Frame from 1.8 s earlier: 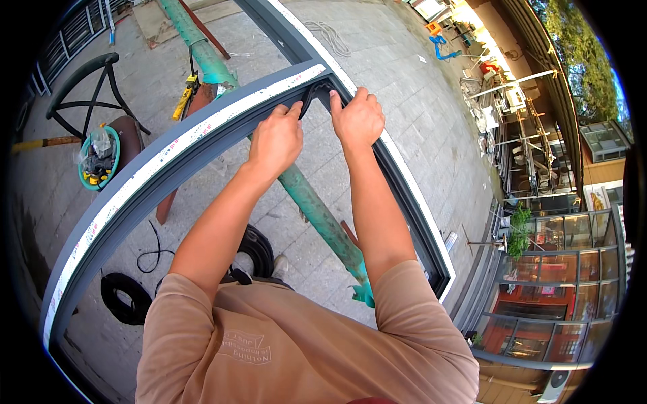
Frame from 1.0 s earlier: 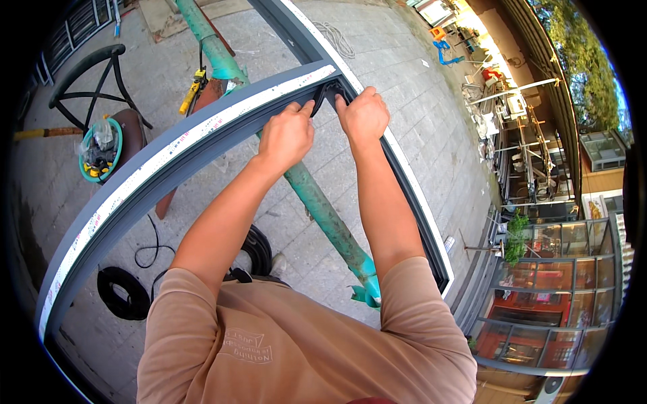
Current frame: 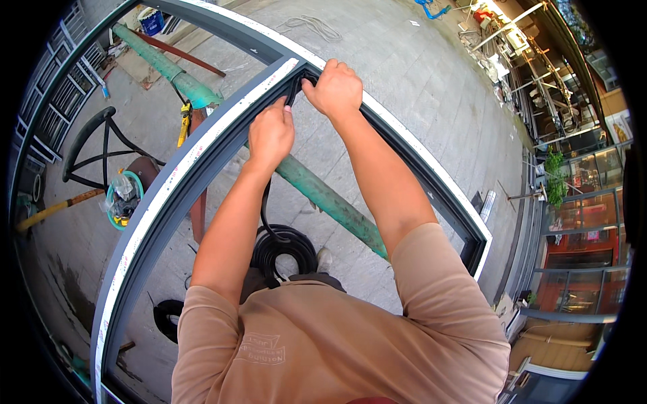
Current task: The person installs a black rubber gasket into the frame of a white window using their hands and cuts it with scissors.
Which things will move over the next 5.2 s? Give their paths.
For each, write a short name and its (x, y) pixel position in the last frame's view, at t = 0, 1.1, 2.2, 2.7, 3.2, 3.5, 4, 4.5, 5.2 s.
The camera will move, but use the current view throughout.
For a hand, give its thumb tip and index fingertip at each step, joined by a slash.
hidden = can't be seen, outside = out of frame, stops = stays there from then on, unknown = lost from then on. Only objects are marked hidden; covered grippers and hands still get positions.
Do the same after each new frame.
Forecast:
black rubber gasket strip: (292, 94) (286, 92) (298, 94) (291, 93) (263, 140) (261, 136) (254, 136) (248, 115) (265, 169)
black-handled scissors: hidden hidden hidden hidden outside outside outside outside (390, 373)
left hand: (289, 107)/(283, 98) (280, 97)/(278, 98) (298, 104)/(291, 101) (293, 106)/(284, 99) (288, 82)/(279, 80) (299, 77)/(294, 76) (301, 79)/(297, 78) (271, 66)/(266, 65) (291, 94)/(280, 90)
right hand: (306, 83)/(332, 72) (305, 80)/(330, 72) (328, 92)/(346, 68) (334, 255)/(357, 238) (302, 313)/(317, 305) (304, 352)/(314, 346) outside outside (368, 368)/(384, 368)

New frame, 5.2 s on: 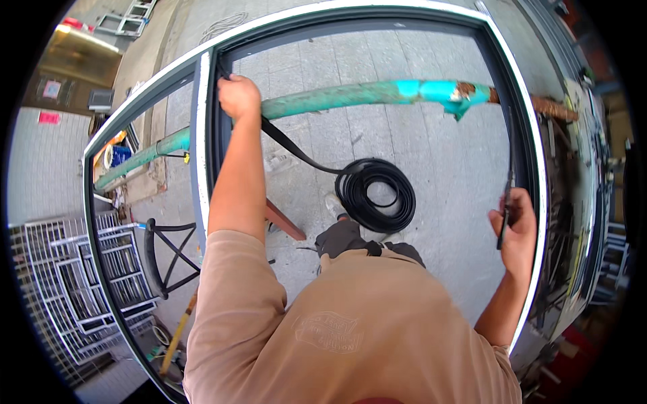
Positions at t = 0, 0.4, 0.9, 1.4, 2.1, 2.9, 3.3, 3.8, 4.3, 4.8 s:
black rubber gasket strip: (275, 133) (239, 75) (235, 81) (224, 81) (220, 75) (223, 83) (235, 88) (244, 81) stops
black-handled scissors: (506, 200) (366, 95) (293, 73) (305, 77) (301, 78) (303, 77) (306, 74) (296, 84) (293, 85) (291, 88)
left hand: (233, 75)/(226, 81) (248, 77)/(237, 81) (243, 84)/(229, 85) (230, 80)/(219, 87) (225, 71)/(216, 81) (229, 77)/(219, 88) (239, 82)/(229, 90) (249, 83)/(240, 91) stops
right hand: (489, 214)/(502, 202) (363, 139)/(369, 121) (294, 91)/(308, 96) (308, 95)/(323, 100) (307, 98)/(322, 99) (307, 96)/(321, 101) (303, 89)/(324, 98) (293, 95)/(324, 114) (289, 94)/(322, 115) (285, 99)/(318, 116)

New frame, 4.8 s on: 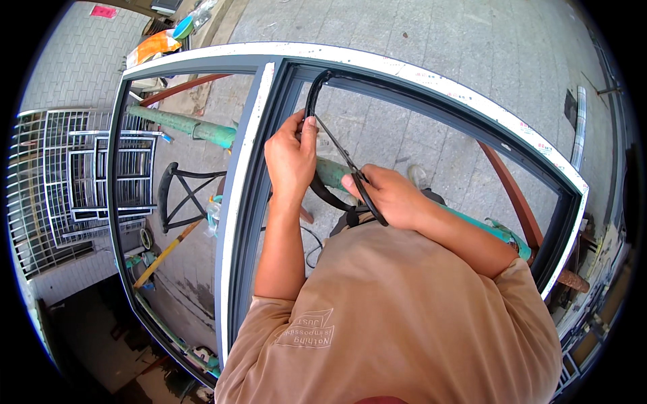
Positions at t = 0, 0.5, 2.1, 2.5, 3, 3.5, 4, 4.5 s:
black-handled scissors: (353, 168) (352, 169) (371, 118) (374, 117) (378, 122) (381, 122) (388, 126) (348, 95)
left hand: (310, 118)/(302, 114) (308, 120)/(305, 114) (291, 112)/(296, 97) (295, 117)/(299, 100) (303, 131)/(308, 114) stops
right hand: (341, 180)/(368, 195) (341, 185)/(369, 194) (370, 131)/(402, 140) (372, 133)/(408, 137) (379, 138)/(426, 136) (384, 143)/(423, 136) (389, 149)/(423, 135) (331, 129)/(350, 124)

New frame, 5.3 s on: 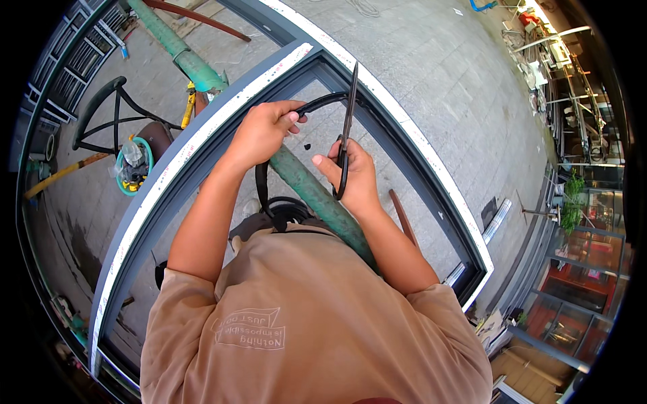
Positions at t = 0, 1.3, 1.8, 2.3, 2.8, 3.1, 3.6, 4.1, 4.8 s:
black rubber gasket strip: (308, 106) (303, 92) (310, 77) (313, 72) stops
black-handled scissors: (346, 134) (394, 66) (375, 67) (378, 66) (360, 74) (355, 74) (352, 71) (358, 78) (357, 75)
left hand: (295, 116)/(302, 106) (300, 108)/(291, 103) (308, 92)/(298, 96) (311, 85)/(304, 92) (313, 83)/(305, 80) (315, 84)/(307, 87) stops
right hand: (316, 158)/(331, 157) (371, 71)/(387, 82) (358, 84)/(384, 81) (358, 83)/(385, 82) (346, 100)/(381, 86) (352, 96)/(379, 82) (351, 89)/(375, 76) (357, 98)/(381, 83) (356, 97)/(381, 81)

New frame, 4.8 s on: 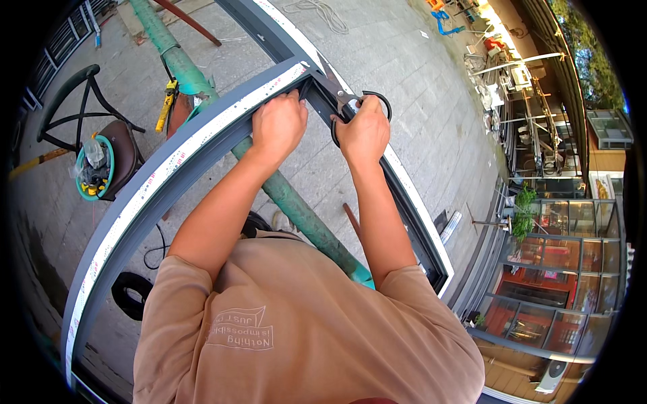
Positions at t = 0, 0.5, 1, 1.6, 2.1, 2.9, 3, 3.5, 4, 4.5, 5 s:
black-handled scissors: (343, 98) (348, 103) (325, 71) (319, 66) (307, 30) (276, 18) stops
left hand: (302, 103)/(293, 103) (302, 103)/(293, 103) (303, 104)/(295, 100) (302, 100)/(294, 101) (303, 102)/(293, 97) (298, 102)/(289, 96) (296, 99)/(287, 96) (292, 93)/(285, 103) stops
right hand: (336, 117)/(362, 105) (345, 128)/(366, 111) (320, 97)/(346, 84) (316, 89)/(340, 77) (306, 52)/(323, 40) (316, 70)/(330, 53) (312, 88)/(328, 63) (310, 85)/(323, 79) (305, 91)/(326, 80) (306, 81)/(326, 82) (302, 90)/(322, 74)

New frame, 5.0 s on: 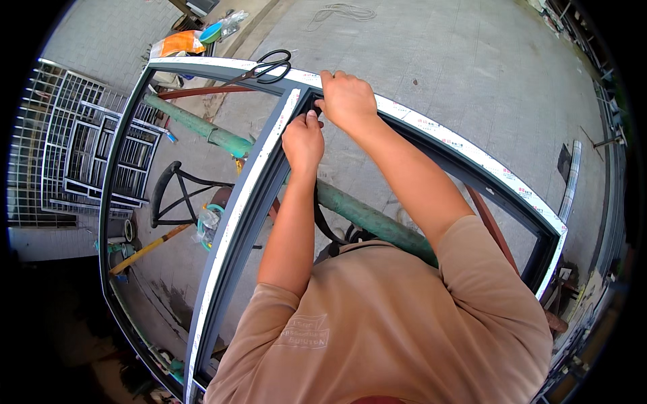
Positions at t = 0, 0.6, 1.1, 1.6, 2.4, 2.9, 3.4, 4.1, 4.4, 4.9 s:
black rubber gasket strip: (311, 107) (304, 134) (297, 135) (294, 137) (296, 134) (297, 133) (296, 134) (298, 131) (290, 141) (287, 164)
left hand: (311, 114)/(315, 125) (308, 145)/(299, 145) (302, 143)/(298, 151) (303, 144)/(298, 151) (300, 144)/(297, 153) (301, 140)/(297, 154) (295, 143)/(304, 151) (298, 137)/(305, 141) (295, 141)/(292, 142) (294, 117)/(269, 105)
right hand: (321, 106)/(328, 82) (312, 123)/(318, 104) (295, 119)/(299, 131) (298, 118)/(309, 111) (302, 105)/(301, 122) (309, 148)/(308, 157) (301, 190)/(305, 181) (291, 194)/(293, 196) (291, 189)/(298, 194) (287, 179)/(299, 184)

